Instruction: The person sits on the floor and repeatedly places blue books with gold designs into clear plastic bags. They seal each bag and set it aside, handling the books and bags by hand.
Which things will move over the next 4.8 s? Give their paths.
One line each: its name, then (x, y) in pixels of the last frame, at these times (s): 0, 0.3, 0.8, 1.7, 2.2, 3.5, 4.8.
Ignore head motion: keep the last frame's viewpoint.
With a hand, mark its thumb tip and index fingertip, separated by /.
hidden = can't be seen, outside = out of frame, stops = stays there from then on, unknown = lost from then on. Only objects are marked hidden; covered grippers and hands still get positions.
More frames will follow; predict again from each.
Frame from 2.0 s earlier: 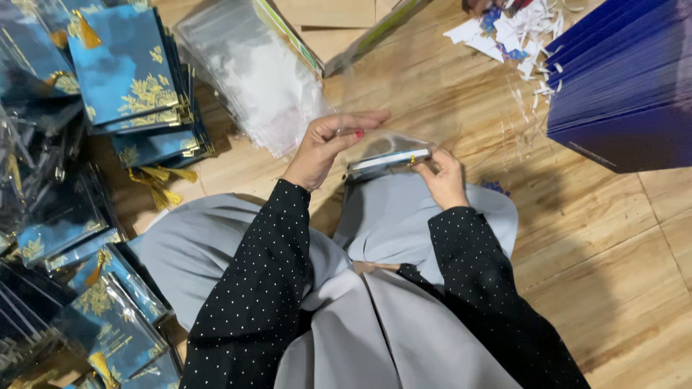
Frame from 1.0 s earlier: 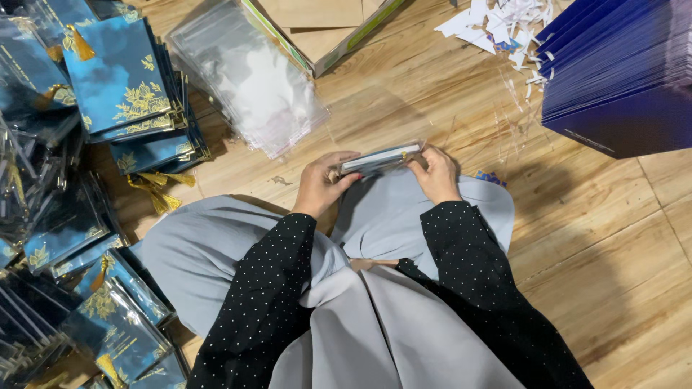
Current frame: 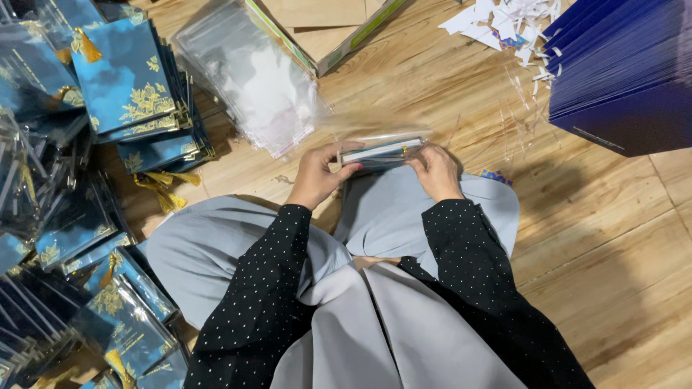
blue book with gold flowers and tassel: (382, 153) (382, 153) (380, 150) (380, 151) (358, 137) (366, 137) (334, 172)
clear plastic bag: (382, 143) (383, 146) (380, 142) (378, 144) (361, 141) (367, 148) (339, 176)
left hand: (360, 167)/(360, 144) (359, 164)/(357, 146) (359, 164)/(359, 145) (363, 170)/(342, 173) (342, 157)/(338, 159) (333, 136)/(338, 133) (320, 164)/(318, 164)
right hand: (405, 158)/(415, 157) (413, 154)/(415, 156) (420, 151)/(422, 152) (407, 160)/(416, 160) (402, 143)/(420, 132) (413, 123)/(400, 118) (347, 162)/(345, 159)

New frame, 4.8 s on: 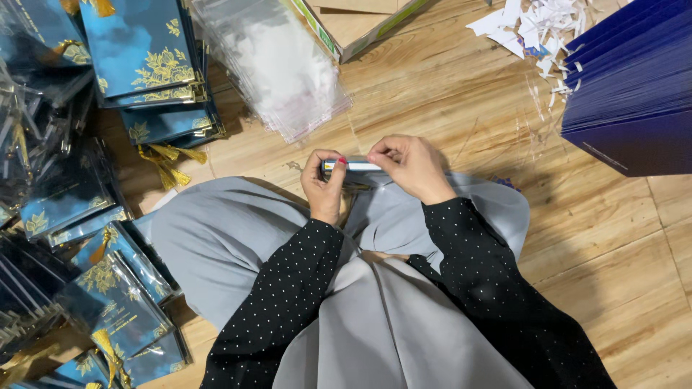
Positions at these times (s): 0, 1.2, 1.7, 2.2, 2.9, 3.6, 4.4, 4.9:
blue book with gold flowers and tassel: (358, 169) (374, 162) (377, 161) (390, 177) (384, 150) (362, 184) stops
clear plastic bag: (362, 173) (374, 158) (378, 157) (399, 179) (386, 139) (361, 163) stops
left hand: (344, 158)/(341, 158) (343, 149)/(344, 146) (350, 152)/(351, 151) (369, 173)/(368, 168) (363, 150)/(357, 144) (332, 137)/(330, 141) (325, 117)/(329, 123) (316, 115)/(316, 114)
right hand: (373, 159)/(371, 156) (378, 182)/(403, 130) (402, 147)/(402, 148) (437, 149)/(433, 151) (402, 177)/(410, 156) (385, 157)/(386, 158) (389, 121)/(386, 125) (377, 111)/(375, 110)

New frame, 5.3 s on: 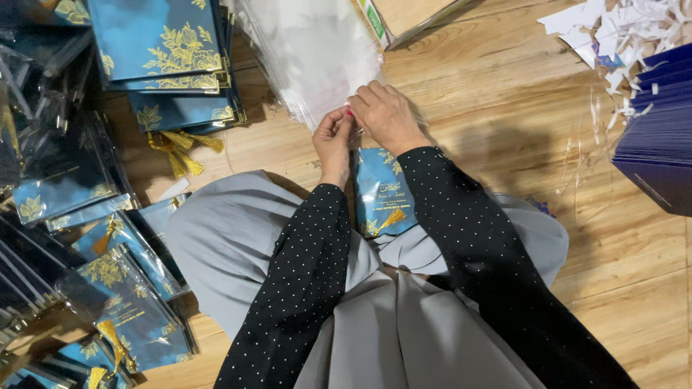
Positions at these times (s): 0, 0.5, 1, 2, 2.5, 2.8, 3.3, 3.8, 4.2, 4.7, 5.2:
blue book with gold flowers and tassel: (385, 191) (389, 189) (387, 189) (390, 186) (396, 181) (397, 197) (411, 209) (412, 210) (409, 215) (407, 210) (402, 189)
clear plastic bag: (384, 176) (388, 175) (386, 174) (390, 172) (397, 172) (399, 186) (414, 196) (415, 199) (412, 205) (409, 201) (404, 179)
left hand: (349, 112)/(346, 106) (352, 112)/(351, 107) (349, 112)/(349, 107) (350, 110)/(346, 104) (368, 126)/(368, 126) (367, 134)/(370, 134) (381, 165)/(378, 155) (376, 165)/(375, 160) (391, 175)/(387, 168) (383, 165)/(381, 158) (379, 136)/(379, 130)
right hand: (352, 109)/(358, 108) (357, 106)/(360, 94) (375, 87)/(374, 81) (455, 56)/(459, 46) (517, 137)/(504, 135) (431, 146)/(429, 138) (462, 165)/(464, 160) (470, 165)/(465, 169) (442, 177)/(443, 171) (459, 165)/(449, 163) (449, 136)/(441, 135)

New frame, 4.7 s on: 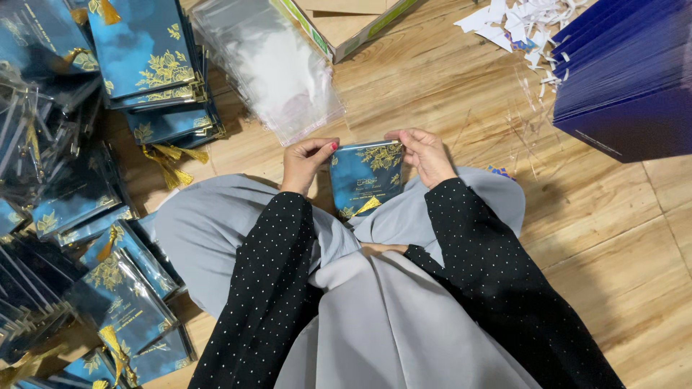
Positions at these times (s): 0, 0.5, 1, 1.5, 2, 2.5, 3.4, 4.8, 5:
blue book with gold flowers and tassel: (365, 178) (365, 168) (365, 163) (364, 166) (364, 170) (363, 172) (252, 129) outside outside
clear plastic bag: (365, 170) (365, 159) (364, 153) (364, 163) (364, 170) (363, 172) (251, 129) outside outside
left hand: (337, 142)/(335, 137) (336, 127)/(335, 122) (338, 114)/(334, 106) (333, 145)/(332, 140) (334, 162)/(333, 164) (335, 173)/(337, 172) (200, 165)/(194, 153) (161, 84)/(112, 71) (165, 88)/(121, 70)
right hand: (398, 129)/(391, 131) (394, 116)/(388, 118) (385, 109)/(387, 103) (399, 139)/(401, 136) (396, 162)/(397, 160) (396, 169)/(394, 169) (358, 140)/(351, 127) (215, 79)/(221, 90) (191, 78)/(211, 78)

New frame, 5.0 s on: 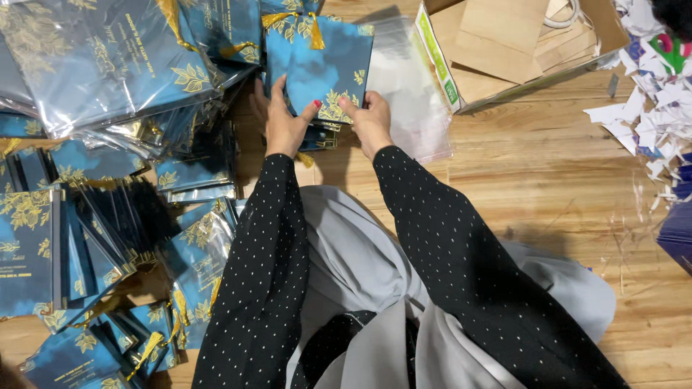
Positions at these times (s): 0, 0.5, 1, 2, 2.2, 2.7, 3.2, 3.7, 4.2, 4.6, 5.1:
blue book with gold flowers and tassel: (318, 68) (437, 204) (466, 219) (475, 223) (484, 227) (473, 213) (464, 215) (449, 226) (472, 212) (491, 209) (504, 213)
clear plastic bag: hidden hidden hidden hidden hidden (434, 100) (434, 100) (434, 100) (422, 84) (426, 98) (466, 209)
left hand: (319, 103)/(287, 75) (414, 160)/(404, 143) (455, 208)/(473, 177) (457, 159)/(453, 177) (471, 158)/(471, 175) (491, 177)/(481, 156) (458, 171)/(454, 173) (465, 186)/(456, 190) (413, 145)/(407, 123) (401, 120)/(401, 117) (448, 211)/(439, 205)
right hand: (342, 99)/(357, 103) (480, 190)/(481, 187) (510, 216)/(522, 192) (507, 221)/(502, 217) (512, 220)/(505, 215) (516, 220)/(506, 215) (507, 217)/(516, 204) (456, 200)/(462, 194) (500, 186)/(502, 195) (517, 186)/(526, 192) (450, 213)/(446, 210)

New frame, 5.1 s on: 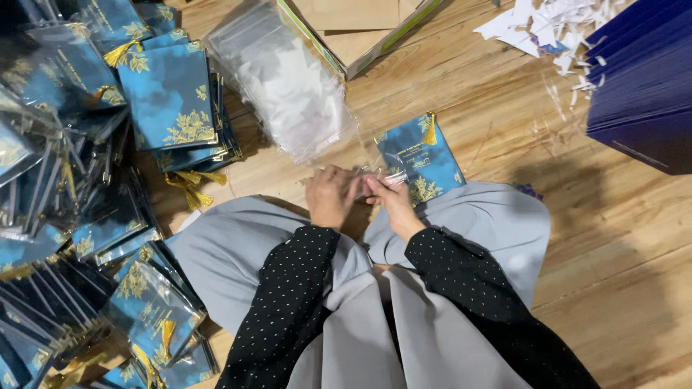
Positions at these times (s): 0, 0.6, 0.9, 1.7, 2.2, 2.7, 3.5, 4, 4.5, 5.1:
clear plastic bag: (362, 173) (360, 177) (352, 179) (346, 172) (356, 180) (334, 171) (268, 128) (283, 148) (331, 171) (331, 172)
left hand: (358, 179)/(349, 177) (355, 189)/(357, 191) (344, 190)/(352, 180) (372, 210)/(356, 209) (358, 195)/(360, 187) (333, 180)/(337, 171) (264, 157)/(266, 140) (299, 170)/(286, 164) (320, 182)/(286, 162) (351, 194)/(346, 187)
right hand: (369, 180)/(366, 177) (390, 179)/(377, 182) (362, 206)/(366, 189) (379, 190)/(377, 191) (357, 208)/(366, 187) (372, 196)/(370, 200) (308, 138)/(302, 132) (347, 159)/(339, 156) (358, 180)/(356, 176) (354, 182)/(354, 186)

